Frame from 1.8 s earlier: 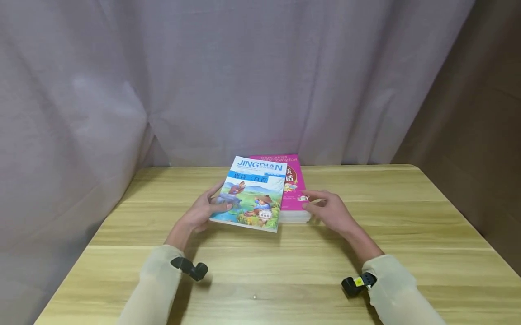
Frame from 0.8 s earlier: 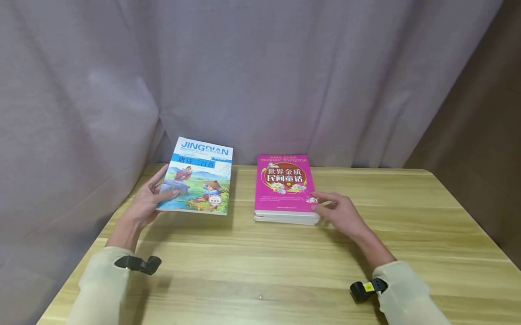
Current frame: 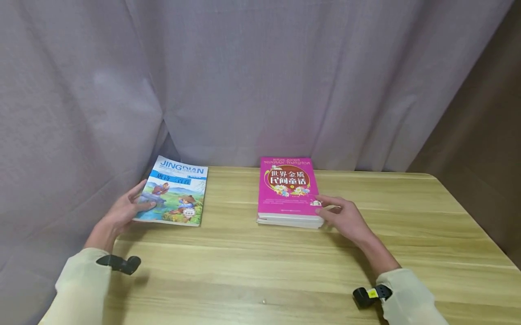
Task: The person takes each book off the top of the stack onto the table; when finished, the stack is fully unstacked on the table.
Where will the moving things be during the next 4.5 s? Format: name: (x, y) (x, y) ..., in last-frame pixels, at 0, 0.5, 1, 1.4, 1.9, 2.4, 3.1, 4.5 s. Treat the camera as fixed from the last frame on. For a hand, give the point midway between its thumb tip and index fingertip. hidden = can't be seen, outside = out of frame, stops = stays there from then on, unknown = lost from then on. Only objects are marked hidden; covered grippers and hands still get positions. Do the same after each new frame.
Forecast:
magenta folk tales book: (288, 185) (288, 185) (288, 185) (288, 185) (288, 185) (288, 185) (288, 185) (277, 188)
left hand: (161, 190) (155, 193) (154, 193) (155, 197) (197, 184) (244, 192) (275, 189) (267, 189)

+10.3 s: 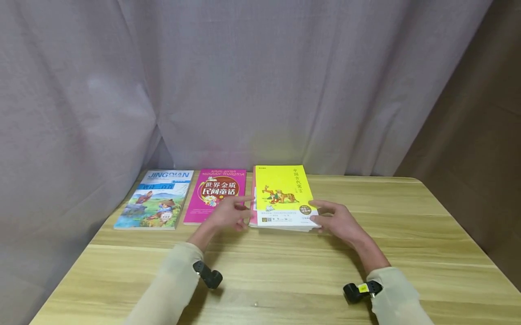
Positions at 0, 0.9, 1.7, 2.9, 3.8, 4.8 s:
yellow book with tiger picture: (285, 194) (293, 201) (305, 197) (349, 192) (337, 199) (337, 198)
right hand: (318, 210) (321, 212) (335, 209) (377, 200) (368, 211) (318, 204)

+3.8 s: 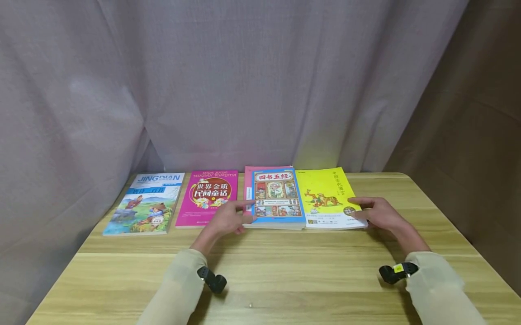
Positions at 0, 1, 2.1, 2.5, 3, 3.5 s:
blue illustrated classics book: (277, 195) (277, 195) (277, 195) (279, 196) (284, 198) (292, 204)
right hand: (358, 207) (310, 202) (302, 206) (305, 207) (311, 209) (318, 212)

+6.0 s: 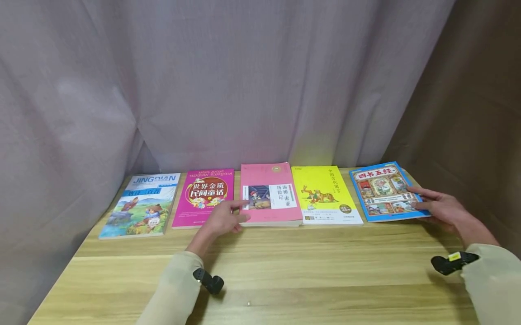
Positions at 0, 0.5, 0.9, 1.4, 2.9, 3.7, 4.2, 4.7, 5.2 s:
light pink Tom Sawyer book: (269, 192) (269, 192) (269, 192) (269, 192) (268, 193) (264, 195) (260, 197) (256, 200) (253, 202)
left hand: (259, 209) (259, 208) (259, 209) (259, 209) (263, 201) (257, 202) (252, 202) (243, 201) (240, 203)

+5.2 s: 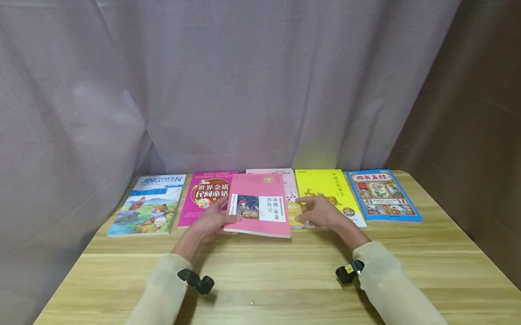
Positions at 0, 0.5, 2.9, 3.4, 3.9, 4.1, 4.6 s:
light pink Tom Sawyer book: (257, 204) (255, 205) hidden hidden (117, 287) stops

